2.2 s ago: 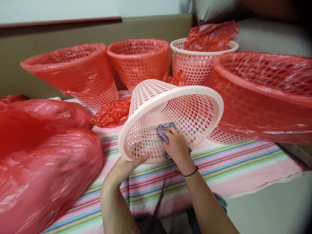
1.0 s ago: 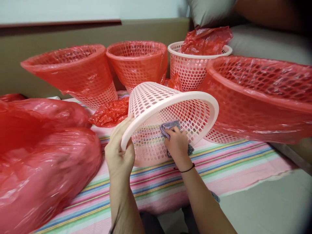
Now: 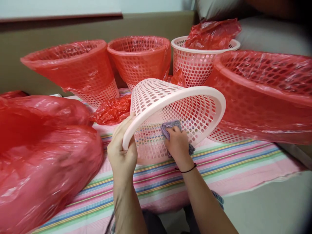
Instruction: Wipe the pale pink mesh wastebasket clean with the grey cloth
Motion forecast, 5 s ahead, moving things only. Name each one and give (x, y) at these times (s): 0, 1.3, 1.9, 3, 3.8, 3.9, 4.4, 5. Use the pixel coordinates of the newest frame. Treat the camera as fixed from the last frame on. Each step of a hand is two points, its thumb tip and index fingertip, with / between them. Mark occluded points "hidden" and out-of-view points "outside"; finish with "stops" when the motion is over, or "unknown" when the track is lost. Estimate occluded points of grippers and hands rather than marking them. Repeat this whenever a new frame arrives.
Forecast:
pale pink mesh wastebasket: (170, 118) hidden (166, 118) (163, 118) (168, 117) (168, 117) (169, 117) (172, 117)
grey cloth with purple trim: (174, 135) (145, 146) (147, 145) (148, 145) (148, 143) (148, 143) (148, 145) (147, 146)
right hand: (170, 136)/(166, 130) (145, 139)/(142, 129) stops

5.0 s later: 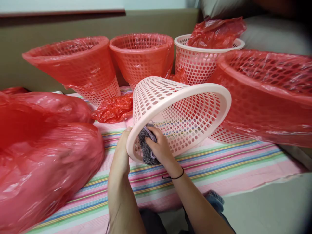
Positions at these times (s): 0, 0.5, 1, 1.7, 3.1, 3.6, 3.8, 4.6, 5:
left hand: (136, 130)/(139, 129) (133, 127)/(139, 130) (133, 126)/(138, 128) (133, 126)/(138, 130) (133, 129)/(136, 133) (132, 131)/(132, 135) (130, 131)/(132, 135) stops

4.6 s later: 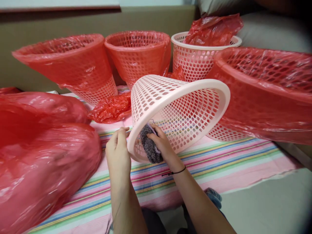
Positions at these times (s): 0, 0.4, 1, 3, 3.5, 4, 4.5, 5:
pale pink mesh wastebasket: (174, 112) (172, 113) (177, 114) (187, 181) stops
grey cloth with purple trim: (151, 144) (150, 143) (171, 128) hidden hidden outside outside outside
left hand: (126, 131)/(130, 132) (125, 131)/(129, 133) (122, 128)/(126, 114) unknown
right hand: (148, 134)/(146, 127) (148, 134)/(147, 126) (167, 132)/(162, 126) unknown

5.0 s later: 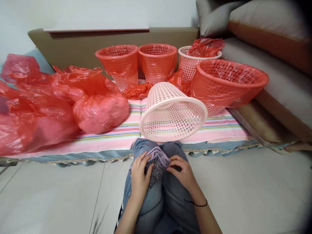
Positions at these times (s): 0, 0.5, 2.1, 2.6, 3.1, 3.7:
pale pink mesh wastebasket: (171, 113) (171, 113) (171, 113) (179, 112) (166, 114) (168, 114)
grey cloth with purple trim: (156, 165) (154, 166) (190, 157) (193, 156) (171, 123) (160, 128)
left hand: (151, 164)/(151, 156) (147, 157)/(148, 160) (173, 137)/(165, 129) (158, 132)/(158, 137) (151, 138)/(151, 140) (147, 130)/(142, 127)
right hand: (167, 167)/(168, 169) (168, 165)/(167, 163) (196, 159)/(192, 152) (206, 160)/(200, 157) (174, 125)/(171, 117) (158, 138)/(157, 127)

